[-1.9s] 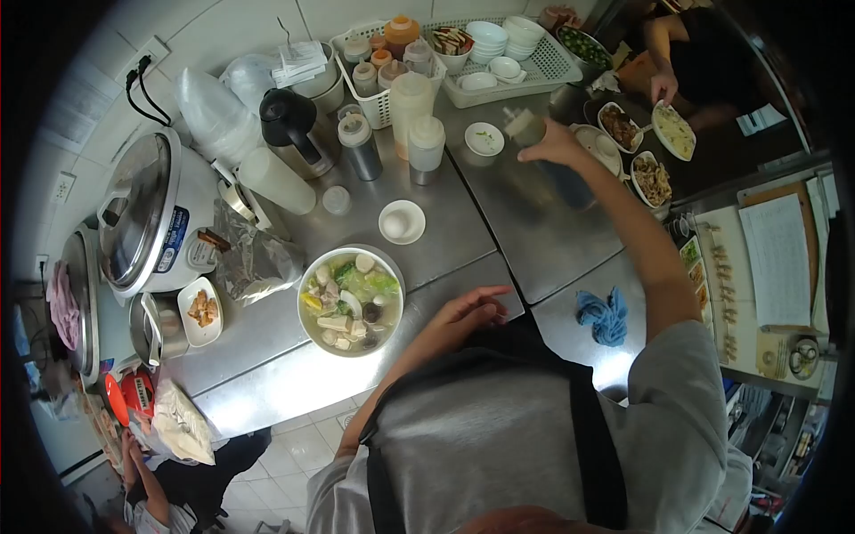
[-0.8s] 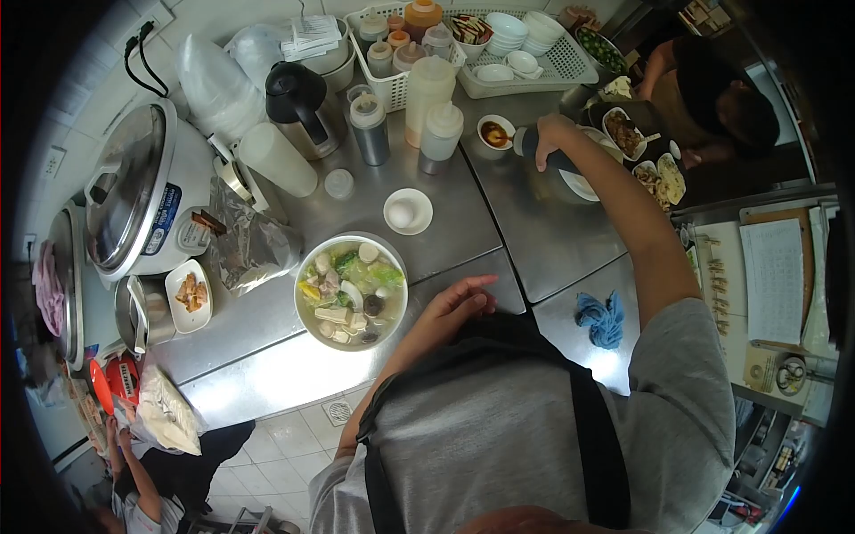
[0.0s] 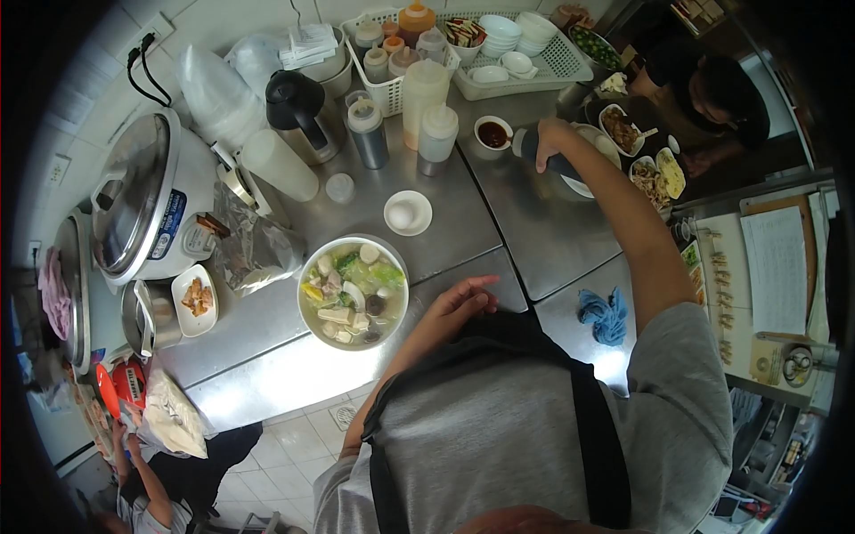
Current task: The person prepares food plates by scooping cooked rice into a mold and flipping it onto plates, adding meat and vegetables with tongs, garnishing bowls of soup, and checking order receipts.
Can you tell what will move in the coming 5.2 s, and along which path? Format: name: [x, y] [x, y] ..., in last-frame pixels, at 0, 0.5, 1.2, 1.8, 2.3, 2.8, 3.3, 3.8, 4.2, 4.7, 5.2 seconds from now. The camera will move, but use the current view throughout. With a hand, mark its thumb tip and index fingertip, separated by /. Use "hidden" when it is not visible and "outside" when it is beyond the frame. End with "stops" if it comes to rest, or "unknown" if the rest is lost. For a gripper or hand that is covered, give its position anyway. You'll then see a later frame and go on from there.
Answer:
squeeze bottle of dark sauce: [545, 150] [549, 163] outside [358, 13] stops
small paper order receipt: hidden hidden hidden hidden hidden [544, 245] [543, 237] [532, 237] [375, 2] [307, 52] [314, 39]
left hand: [483, 299]/[496, 280] [486, 303]/[497, 282] [474, 293]/[483, 271] [463, 287]/[473, 274] [487, 283]/[495, 289] [530, 283]/[540, 254] [528, 286]/[541, 261] [522, 287]/[545, 261] [505, 310]/[522, 278] [435, 292]/[445, 263] [487, 308]/[505, 285]
right hand: [543, 170]/[553, 141] [536, 169]/[551, 147] outside [357, 14]/outside unknown

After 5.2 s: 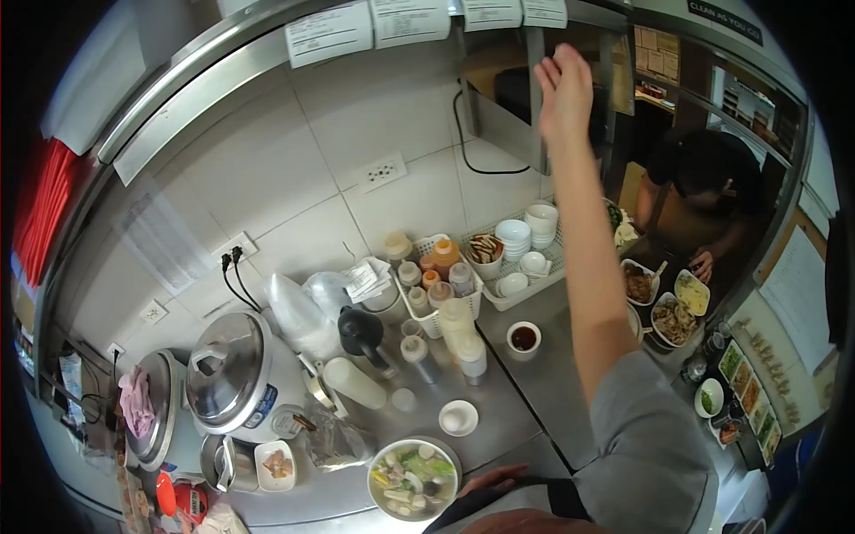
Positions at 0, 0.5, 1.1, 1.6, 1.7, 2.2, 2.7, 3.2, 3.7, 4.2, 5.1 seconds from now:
small paper order receipt: [544, 12] [614, 25] [634, 29] [634, 29] [632, 29] [621, 34] hidden hidden hidden hidden hidden
white paper order receipt: [492, 13] [492, 13] [481, 7] [560, 11] [583, 19] [578, 21] hidden hidden hidden hidden hidden
white paper order receipt: [410, 20] [410, 20] [404, 17] [529, 10] [536, 11] [527, 17] hidden hidden hidden hidden hidden
white paper order receipt: [329, 33] [329, 33] [329, 33] [329, 33] [329, 33] [345, 27] [512, 9] hidden hidden hidden hidden
steel rice cooker lid: [223, 367] [223, 367] [223, 367] [223, 367] [223, 367] [223, 367] [223, 367] [223, 367] [171, 379] [143, 407] [132, 424]
left hand: [512, 483]/[526, 464] [543, 462]/[560, 443] [434, 26]/[402, 8] [554, 30]/[531, 5] [562, 35]/[536, 8] [438, 73]/[413, 6] [559, 74]/[540, 10] [186, 351]/[189, 332] [155, 363]/[152, 347] [119, 395]/[117, 387] [215, 443]/[216, 444]
right hand: [561, 52]/[564, 48] [619, 43]/[617, 33] [518, 17]/[505, 5] [585, 22]/[578, 14] [610, 23]/[610, 17] [618, 42]/[617, 27] [543, 260]/[521, 247] [448, 364]/[423, 335] [208, 514]/[206, 501] [206, 492]/[208, 480] [205, 464]/[215, 455]

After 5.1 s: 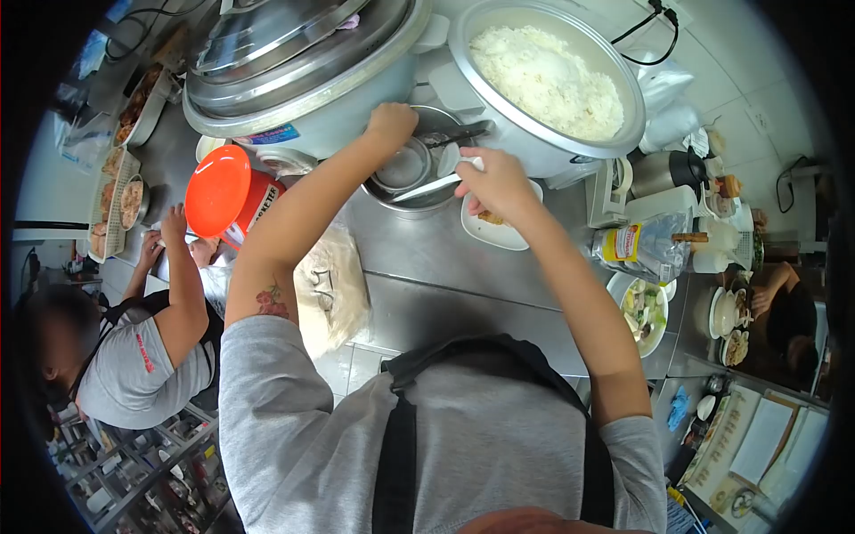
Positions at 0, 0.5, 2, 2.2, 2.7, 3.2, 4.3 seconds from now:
steel rice cooker lid: [274, 29] [274, 29] [274, 29] [274, 29] [274, 29] [274, 29] outside
white plastic rice paddle: [454, 163] [475, 180] [462, 187] [462, 187] [447, 181] [436, 137] outside
round metal rice mold: [402, 164] [402, 164] [415, 162] [403, 171] [394, 180] [415, 272] [427, 261]
left hand: [401, 126]/[399, 127] [396, 140]/[392, 135] [393, 168]/[408, 153] [385, 175]/[397, 162] [372, 179]/[385, 161] [396, 280]/[373, 263] unknown
right hand: [461, 169]/[462, 156] [488, 240]/[498, 210] [484, 250]/[489, 222] [488, 249]/[494, 221] [496, 243]/[499, 217] [487, 189]/[468, 187] outside

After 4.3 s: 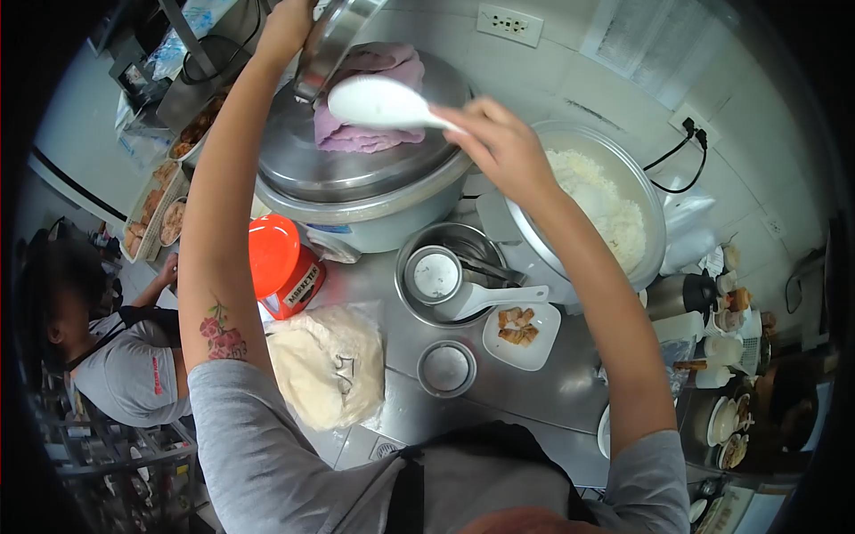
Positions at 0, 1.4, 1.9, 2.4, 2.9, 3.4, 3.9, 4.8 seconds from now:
steel rice cooker lid: [337, 40] [381, 85] [384, 72] [373, 75] stops
white plastic rice paddle: [387, 105] [437, 181] [411, 138] [402, 150] [335, 279] [578, 194] [622, 183] [570, 232]
round metal rice mold: [446, 368] [446, 368] [446, 368] [446, 368] [446, 368] [452, 372] [457, 302] [506, 227]
left hand: [322, 11]/outside [348, 102]/[345, 66] [359, 55]/[368, 51] [281, 39]/[291, 20] [226, 223]/[228, 207] [435, 362]/[422, 354] [428, 330]/[444, 303] [446, 203]/[505, 199]
right hand: [456, 131]/[440, 107] [504, 217]/[493, 190] [462, 167]/[443, 152] [455, 202]/[432, 178] [410, 283]/[378, 268] [597, 265]/[593, 231] [650, 206]/[648, 193] [596, 252]/[592, 249]

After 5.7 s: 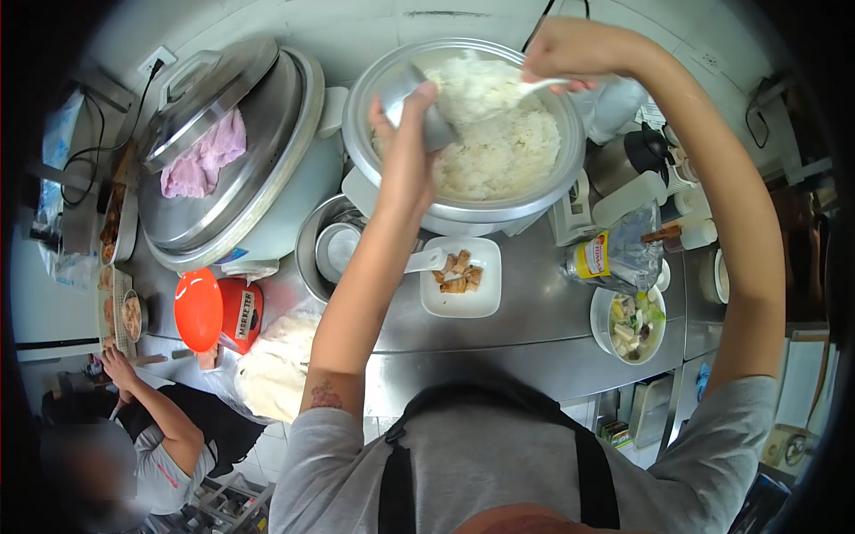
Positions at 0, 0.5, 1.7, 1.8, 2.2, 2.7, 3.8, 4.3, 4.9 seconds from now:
white plastic rice paddle: [505, 96] [484, 43] [481, 152] [481, 153] [524, 138] [471, 37] [485, 126] [463, 162] [520, 115]
round metal rice mold: [415, 109] [464, 56] [381, 42] [383, 41] [374, 47] [456, 56] [424, 46] [428, 45] [415, 50]
left hand: [420, 89]/[409, 90] [416, 33]/[459, 29] [382, 36]/[336, 48] [387, 32]/[339, 46] [378, 37]/[335, 46] [442, 33]/[428, 32] [383, 34]/[401, 24] [397, 30]/[388, 24] [390, 32]/[373, 31]
right hand: [529, 80]/[536, 85] [537, 36]/[535, 34] [516, 154]/[500, 150] [503, 158]/[491, 157] [525, 132]/[514, 136] [504, 90]/[490, 44] [519, 128]/[510, 121] [502, 151]/[494, 149] [550, 105]/[553, 110]

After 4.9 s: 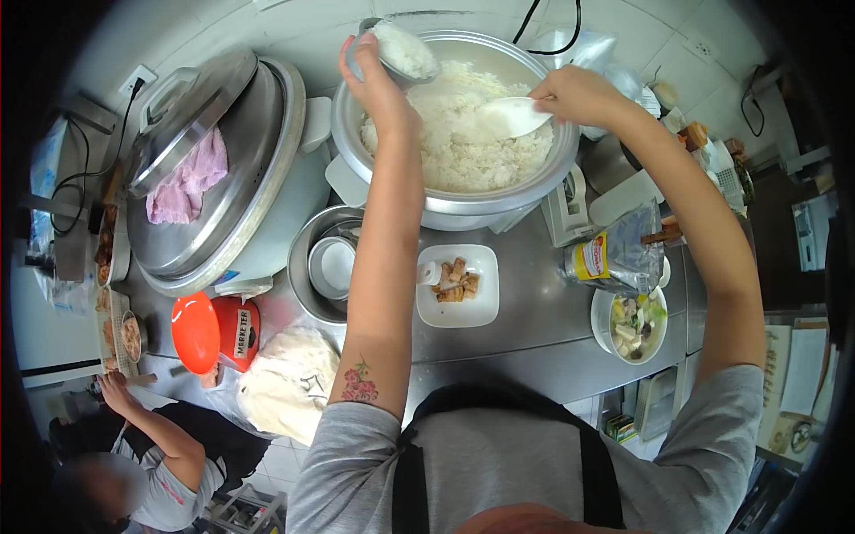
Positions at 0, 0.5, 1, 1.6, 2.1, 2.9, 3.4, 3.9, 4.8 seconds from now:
white plastic rice paddle: [510, 117] [460, 99] [518, 123] [430, 56] [462, 46] [460, 57] [462, 62] outside [504, 72]
round metal rice mold: [395, 56] [397, 55] [396, 55] [417, 69] [446, 67] [436, 79] [446, 81] [439, 63] [424, 79]
left hand: [368, 39]/[351, 38] [371, 39]/[354, 36] [372, 39]/[353, 39] [389, 45]/[394, 38] [402, 33]/[443, 35] [390, 43]/[453, 51] [403, 36]/[464, 57] [388, 39]/[445, 39] [368, 69]/[419, 50]
right hand: [542, 105]/[546, 110] [499, 109]/[496, 107] [527, 121]/[530, 131] [469, 126]/[455, 70] [542, 76]/[505, 41] [527, 78]/[498, 50] [520, 82]/[489, 57] [520, 48]/[530, 26] [515, 127]/[519, 113]

